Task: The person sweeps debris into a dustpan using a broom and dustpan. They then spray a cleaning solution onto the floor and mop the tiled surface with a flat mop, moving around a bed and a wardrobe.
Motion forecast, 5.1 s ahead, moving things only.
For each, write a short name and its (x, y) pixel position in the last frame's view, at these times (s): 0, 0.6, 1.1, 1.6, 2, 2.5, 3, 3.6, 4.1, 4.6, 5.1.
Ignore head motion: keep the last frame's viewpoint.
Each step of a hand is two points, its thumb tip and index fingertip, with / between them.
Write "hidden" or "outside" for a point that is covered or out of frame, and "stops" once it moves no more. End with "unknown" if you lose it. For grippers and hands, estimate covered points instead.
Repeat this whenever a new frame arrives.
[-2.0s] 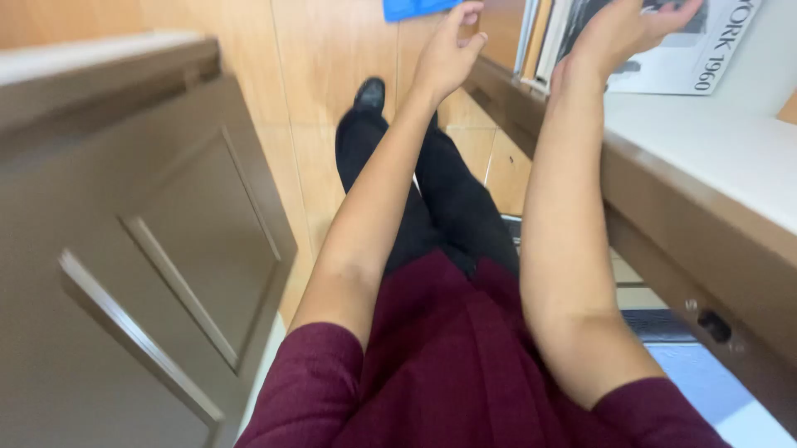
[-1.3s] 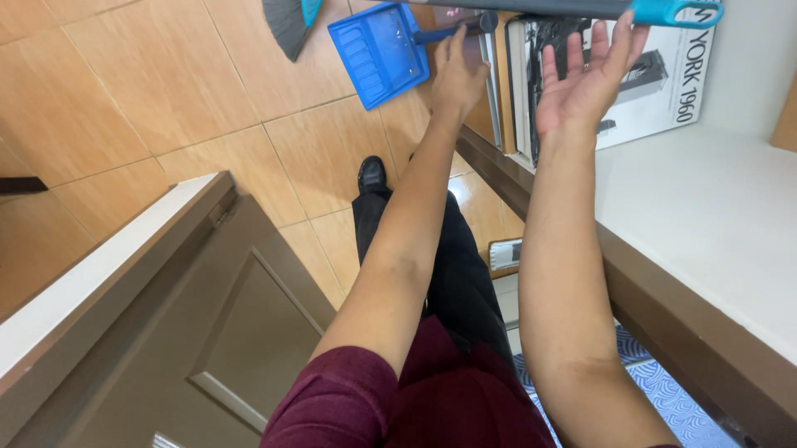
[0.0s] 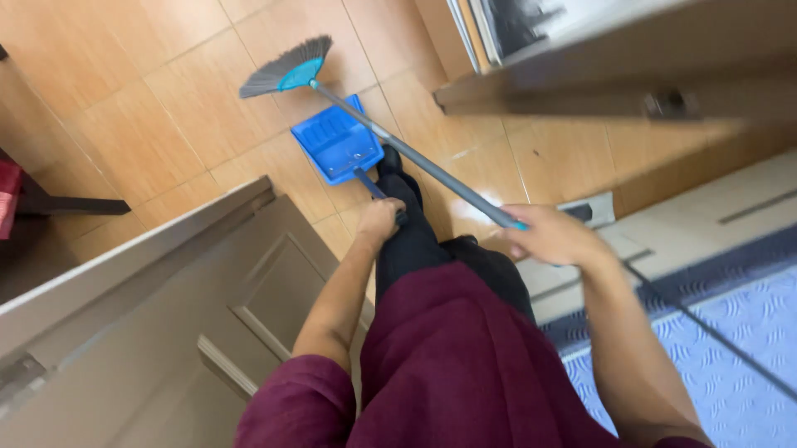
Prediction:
blue long-handled dustpan: (344, 149) (474, 187) (527, 186) (520, 176) (511, 175) (508, 174) (507, 174) (500, 175) (495, 176) (483, 166) (471, 167)
grey and teal broom: (396, 144) (623, 308) (618, 236) (623, 263) (571, 267) (590, 247) (626, 275) (600, 285) (553, 260) (593, 230) (579, 296)
left hand: (394, 223)/(402, 214) (447, 251)/(456, 249) (481, 206)/(489, 203) (479, 194)/(485, 184) (467, 190)/(472, 175) (466, 189)/(469, 172) (463, 187)/(467, 172) (454, 183)/(454, 171) (455, 187)/(452, 177) (435, 181)/(427, 174) (418, 177)/(410, 170)
right hand: (502, 233)/(500, 230) (648, 422)/(642, 429) (578, 286)/(580, 288) (585, 343)/(594, 332) (549, 353)/(555, 339) (546, 318)/(553, 311) (591, 383)/(600, 370) (592, 405)/(593, 393) (530, 340)/(531, 332) (542, 315)/(551, 307) (573, 442)/(575, 425)

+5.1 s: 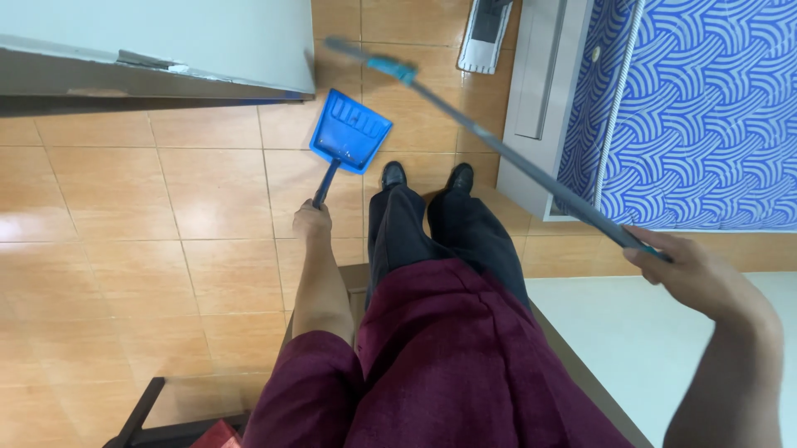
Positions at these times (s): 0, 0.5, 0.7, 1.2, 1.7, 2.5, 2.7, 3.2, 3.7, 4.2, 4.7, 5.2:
blue long-handled dustpan: (346, 138) (341, 151) (341, 153) (334, 156) (327, 168) (338, 204) (337, 214) (321, 210) (316, 210) (312, 212) (307, 216) (307, 218)
grey and teal broom: (488, 137) (440, 185) (497, 171) (439, 215) (444, 137) (490, 182) (466, 179) (425, 258) (409, 228) (399, 235) (437, 201) (394, 251)
left hand: (323, 204)/(316, 206) (327, 214)/(319, 216) (314, 223)/(307, 223) (316, 227)/(307, 227) (313, 238)/(300, 234) (321, 274)/(309, 271) (325, 274)/(312, 272) (306, 279)/(295, 272) (302, 272)/(295, 267) (303, 278)/(290, 272) stops
right hand: (620, 254)/(617, 230) (552, 263)/(551, 241) (630, 293)/(629, 276) (554, 297)/(550, 271) (515, 248)/(522, 219) (648, 280)/(638, 245) (533, 285)/(535, 253) (581, 350)/(575, 312) (460, 313)/(465, 296) (539, 334)/(528, 308) (515, 308)/(512, 282) (517, 331)/(509, 304)

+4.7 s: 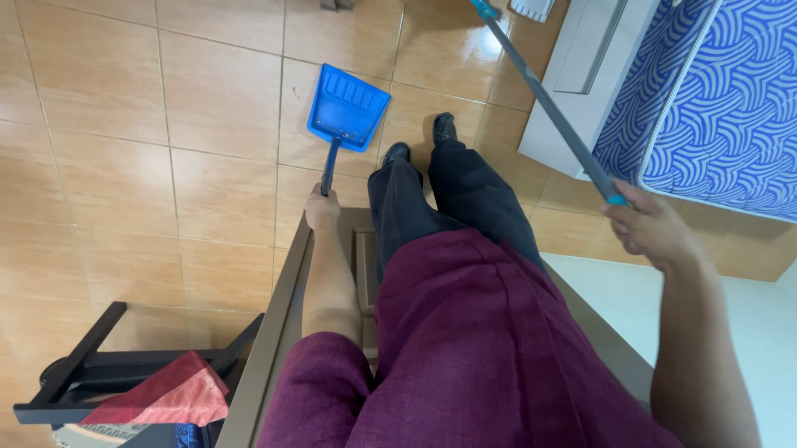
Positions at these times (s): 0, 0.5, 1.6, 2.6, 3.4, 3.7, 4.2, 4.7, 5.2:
blue long-handled dustpan: (345, 116) (346, 117) (349, 121) (359, 116) stops
grey and teal broom: (536, 85) (469, 142) (543, 79) (554, 52) (483, 135) (543, 68) (472, 129) (564, 36) (468, 121)
left hand: (332, 190)/(318, 182) (331, 190)/(320, 183) (331, 193)/(320, 184) (347, 189)/(328, 180) (344, 188)/(326, 182) (344, 190)/(326, 184) (347, 188)/(332, 180) (346, 189)/(327, 181) (349, 189)/(334, 181)
right hand: (605, 211)/(599, 188) (604, 235)/(591, 212) (642, 211)/(644, 208) (670, 172)/(661, 157) (629, 201)/(628, 174) (670, 174)/(664, 162) (557, 208)/(555, 193) (654, 159)/(660, 150) (544, 199)/(547, 186)

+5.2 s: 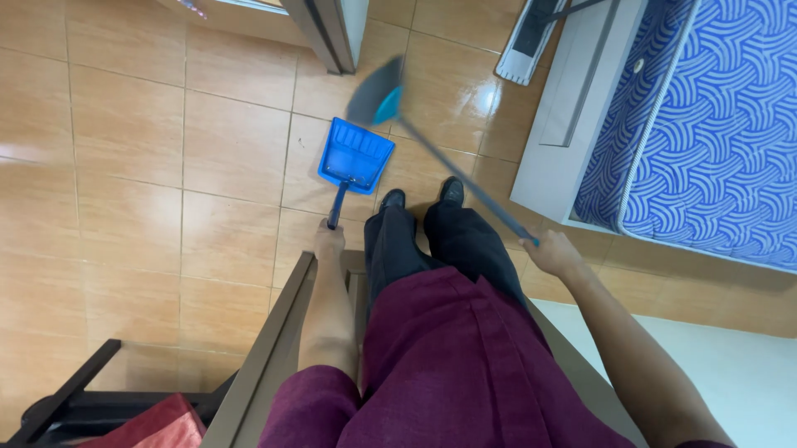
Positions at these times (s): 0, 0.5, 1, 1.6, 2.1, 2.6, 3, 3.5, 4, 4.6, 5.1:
grey and teal broom: (448, 164) (496, 165) (433, 197) (468, 113) (469, 175) (427, 206) (473, 174) (437, 193) (488, 149) (442, 148) (411, 185)
right hand: (520, 236)/(524, 225) (606, 263)/(601, 256) (516, 264)/(519, 254) (516, 195)/(520, 193) (589, 261)/(589, 248) (503, 262)/(503, 263) (591, 266)/(593, 272) (519, 260)/(520, 245) (626, 260)/(623, 269) (525, 218)/(527, 200) (492, 236)/(490, 220)

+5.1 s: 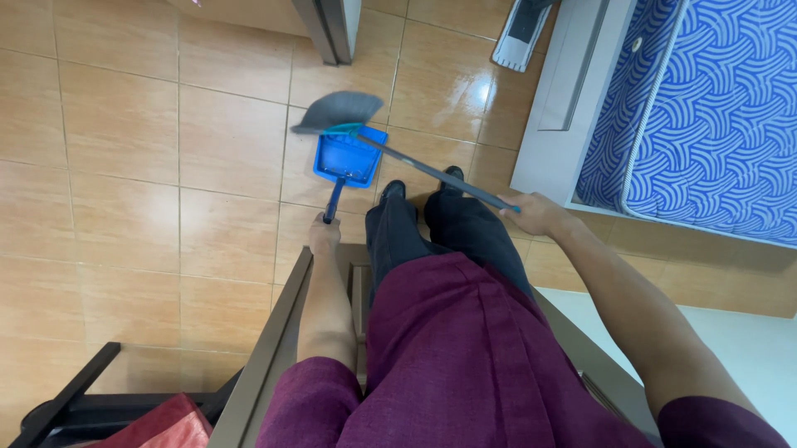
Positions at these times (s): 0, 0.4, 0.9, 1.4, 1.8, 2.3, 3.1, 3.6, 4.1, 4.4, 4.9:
blue long-handled dustpan: (346, 159) (343, 158) (338, 169) (334, 175) (330, 179) (333, 175) (330, 176) (321, 178) (322, 180) (318, 187) (311, 217)
grey and teal broom: (417, 164) (427, 163) (464, 120) (408, 176) (465, 107) (392, 199) (407, 166) (440, 124) (397, 196) (393, 178) (334, 184)
left hand: (337, 217)/(322, 211) (337, 221)/(321, 217) (321, 225)/(305, 225) (318, 236)/(303, 236) (325, 240)/(310, 238) (328, 241)/(309, 237) (330, 239)/(316, 235) (326, 242)/(313, 238) (328, 244)/(314, 240) (328, 247)/(316, 244) (325, 271)/(315, 274)
right hand: (501, 213)/(497, 197) (570, 221)/(572, 210) (539, 186)/(542, 171) (550, 215)/(548, 198) (565, 169)/(568, 155) (530, 220)/(526, 208) (509, 200)/(506, 189) (558, 182)/(566, 171) (546, 225)/(547, 210) (485, 248)/(488, 238) (470, 220)/(464, 197)

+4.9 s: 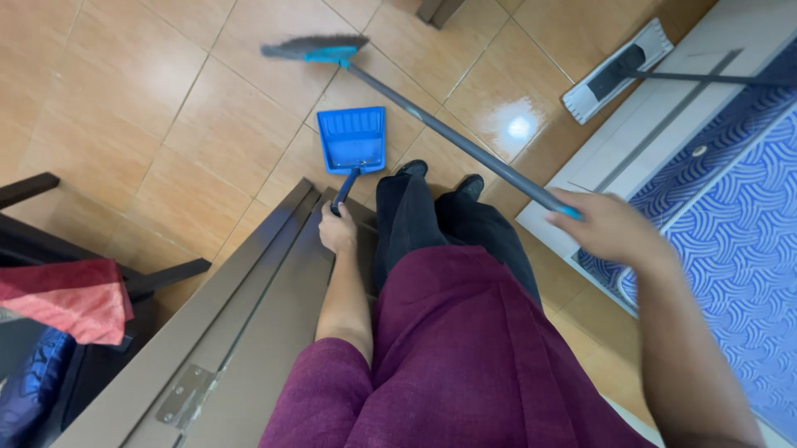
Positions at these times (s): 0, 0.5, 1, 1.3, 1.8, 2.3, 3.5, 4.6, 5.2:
blue long-handled dustpan: (354, 147) (343, 160) (345, 161) (342, 161) (332, 163) (347, 158) (344, 157) (356, 176) (314, 166)
grey and teal broom: (430, 121) (442, 166) (428, 185) (439, 167) (414, 196) (464, 179) (373, 171) (422, 177) (401, 139)
left hand: (341, 204)/(328, 203) (338, 216)/(325, 214) (336, 224)/(321, 221) (328, 228)/(314, 227) (332, 228)/(325, 233) (328, 225)/(316, 226) (358, 225)/(375, 234) (375, 230)/(383, 241) (305, 223)/(322, 231)
right hand: (547, 217)/(545, 195) (580, 213)/(576, 193) (516, 247)/(508, 225) (575, 243)/(577, 218) (515, 248)/(510, 225) (543, 271)/(538, 255) (482, 235)/(474, 204) (498, 228)/(489, 212) (532, 217)/(519, 192)

